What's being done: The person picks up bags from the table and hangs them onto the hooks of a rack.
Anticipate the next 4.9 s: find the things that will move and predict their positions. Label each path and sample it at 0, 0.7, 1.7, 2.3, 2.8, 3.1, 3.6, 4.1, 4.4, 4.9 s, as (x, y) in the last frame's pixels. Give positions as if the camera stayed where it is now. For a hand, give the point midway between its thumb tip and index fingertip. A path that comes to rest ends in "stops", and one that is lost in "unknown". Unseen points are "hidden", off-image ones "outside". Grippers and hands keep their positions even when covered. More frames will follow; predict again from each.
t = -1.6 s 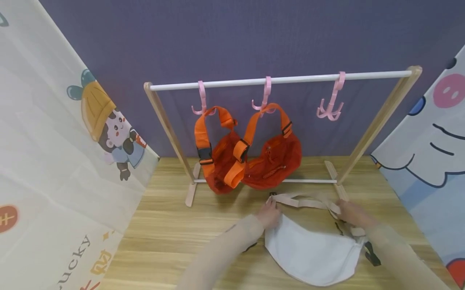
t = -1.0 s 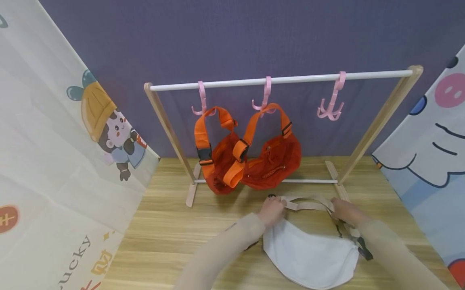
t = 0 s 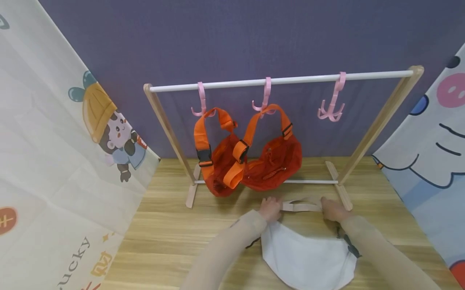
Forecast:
white crossbody bag with beige strap: (309, 259) (308, 262) (304, 263) (304, 266) (302, 268) (304, 269) (305, 269) (305, 257) (306, 247) (308, 212)
left hand: (284, 210) (278, 214) (282, 209) (290, 206) (292, 207) (290, 207) (295, 204) (297, 196) (297, 194) (305, 180)
right hand: (329, 214) (329, 214) (318, 205) (309, 204) (308, 201) (310, 200) (317, 198) (326, 191) (330, 187) (340, 173)

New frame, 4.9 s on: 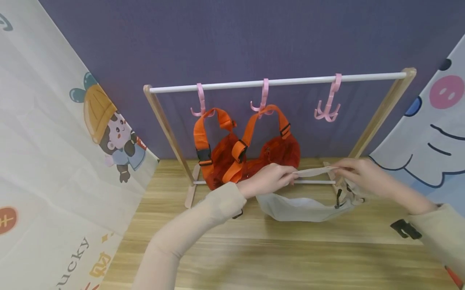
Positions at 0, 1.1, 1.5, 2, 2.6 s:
white crossbody bag with beige strap: (305, 209) (316, 198) (322, 190) (323, 178) hidden
left hand: (302, 179) (314, 139) (319, 121) (319, 107) unknown
right hand: (335, 171) (357, 135) (362, 120) (361, 110) unknown

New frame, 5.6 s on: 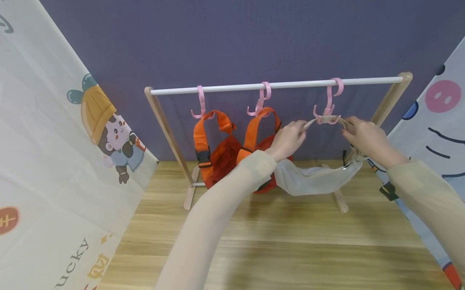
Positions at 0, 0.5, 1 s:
left hand: (309, 127) (300, 133) unknown

